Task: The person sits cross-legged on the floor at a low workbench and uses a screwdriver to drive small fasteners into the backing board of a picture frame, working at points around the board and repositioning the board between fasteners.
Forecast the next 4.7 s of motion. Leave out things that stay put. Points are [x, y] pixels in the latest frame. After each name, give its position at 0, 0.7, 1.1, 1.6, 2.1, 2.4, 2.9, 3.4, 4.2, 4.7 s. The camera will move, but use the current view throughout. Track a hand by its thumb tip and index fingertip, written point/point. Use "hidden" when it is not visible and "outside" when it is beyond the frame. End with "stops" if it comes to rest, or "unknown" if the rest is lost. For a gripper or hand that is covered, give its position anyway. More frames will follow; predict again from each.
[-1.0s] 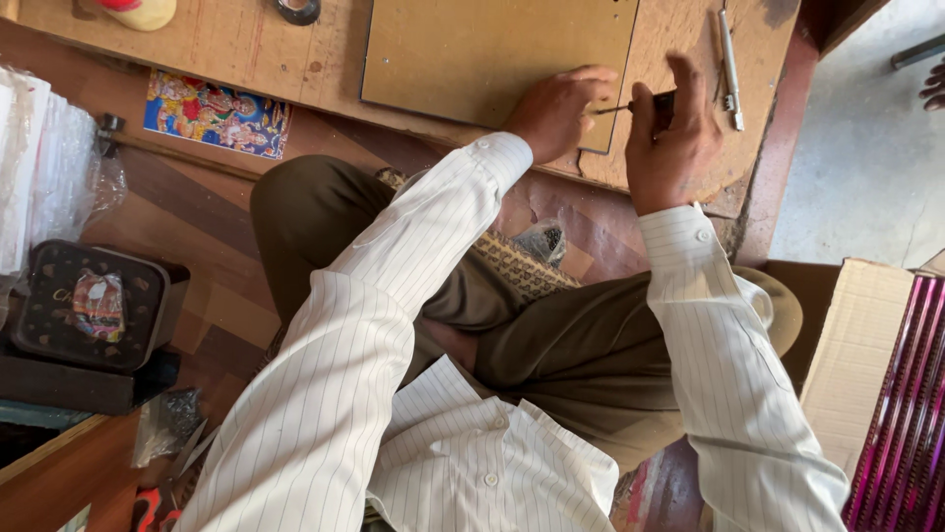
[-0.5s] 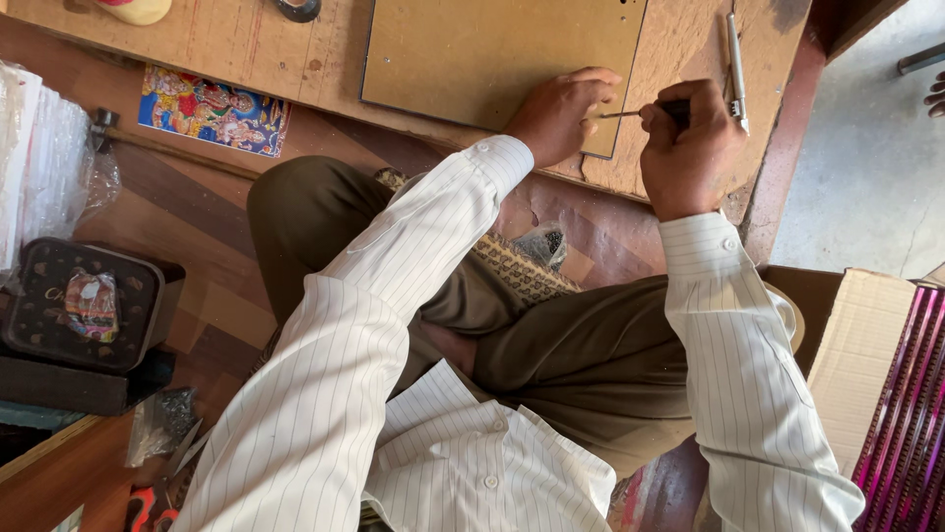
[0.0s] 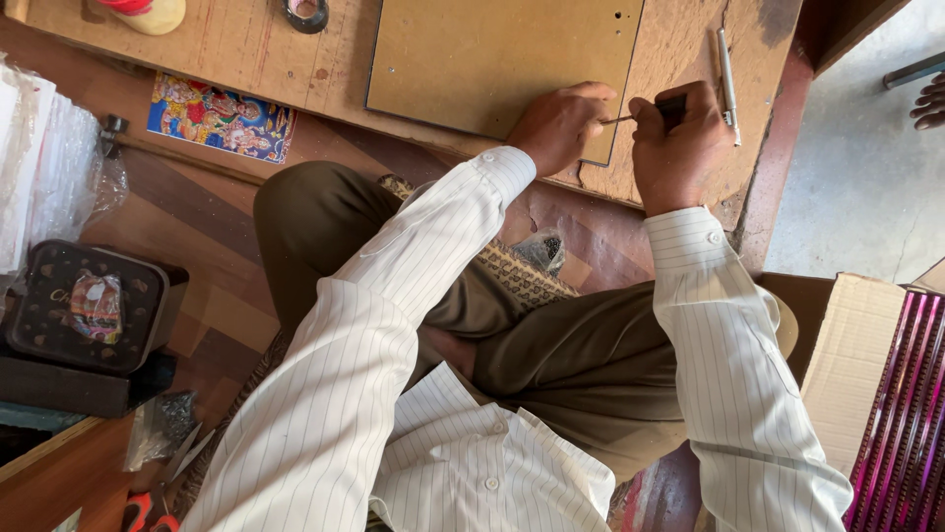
picture frame with brown backing board: [499, 58] [500, 67] [501, 62] [514, 44] [538, 30] [547, 36] stops
black-handled screwdriver: [660, 109] [665, 119] [746, 141] [544, 236] [534, 242] [549, 235] [612, 151] [589, 126] stops
left hand: [593, 125]/[599, 120] [589, 124]/[606, 107] [589, 162]/[605, 119] [566, 159]/[573, 131] [533, 139]/[533, 138] [539, 145]/[543, 129] [537, 122]/[537, 124] [533, 124]/[540, 119] stops
right hand: [638, 98]/[659, 106] [644, 104]/[670, 116] [740, 135]/[739, 114] [546, 240]/[550, 238] [537, 247]/[548, 240] [546, 237]/[548, 234] [587, 153]/[582, 140] [567, 132]/[570, 116] stops

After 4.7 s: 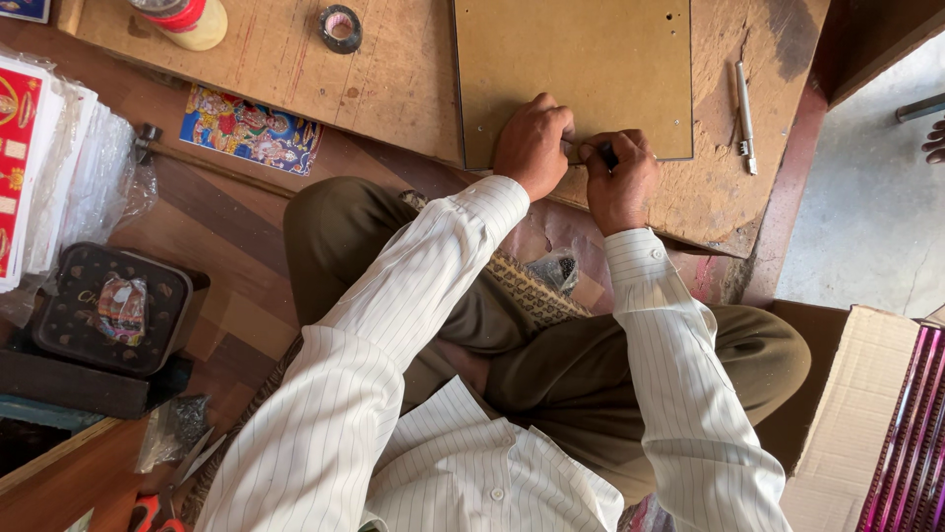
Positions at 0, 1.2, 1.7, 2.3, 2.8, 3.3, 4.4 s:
black-handled screwdriver: [605, 154] [696, 156] [660, 136] [652, 101] [639, 93] [631, 97] [640, 113]
left hand: [553, 139]/[562, 138] [575, 128]/[572, 133] [572, 131]/[574, 138] [598, 135]/[609, 119] [601, 132]/[602, 124] [598, 135]/[600, 126] [604, 141]/[601, 130]
right hand: [586, 154]/[589, 147] [690, 143]/[723, 95] [639, 127]/[669, 91] [636, 104]/[674, 50] [624, 95]/[655, 42] [622, 106]/[634, 65] [626, 92]/[642, 75]

